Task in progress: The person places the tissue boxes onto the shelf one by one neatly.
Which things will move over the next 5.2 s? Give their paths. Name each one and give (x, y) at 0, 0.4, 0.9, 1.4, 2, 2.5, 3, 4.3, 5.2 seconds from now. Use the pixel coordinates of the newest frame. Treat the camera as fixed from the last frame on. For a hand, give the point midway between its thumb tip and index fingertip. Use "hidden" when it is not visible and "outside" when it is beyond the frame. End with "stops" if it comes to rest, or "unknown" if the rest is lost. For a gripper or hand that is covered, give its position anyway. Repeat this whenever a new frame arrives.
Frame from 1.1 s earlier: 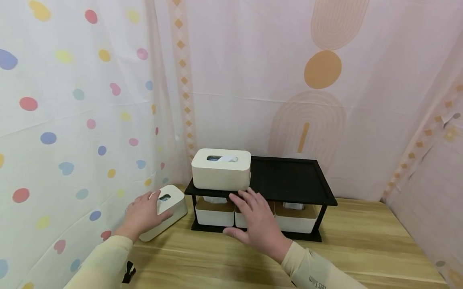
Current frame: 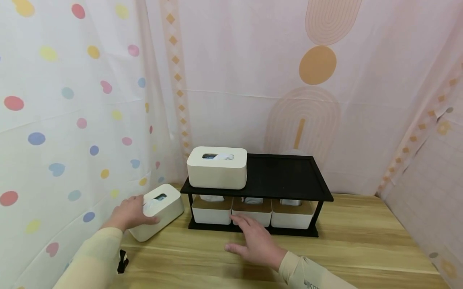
cream tissue box: (155, 212) (155, 214) (153, 218) (151, 224) (156, 237) (181, 245) (247, 254) (264, 247) hidden
left hand: (142, 209) (140, 212) (137, 214) (134, 218) (145, 229) (170, 239) (214, 238) (226, 237) unknown
right hand: (218, 228) (220, 230) (220, 231) (220, 232) (217, 235) (219, 242) (262, 245) (284, 239) unknown

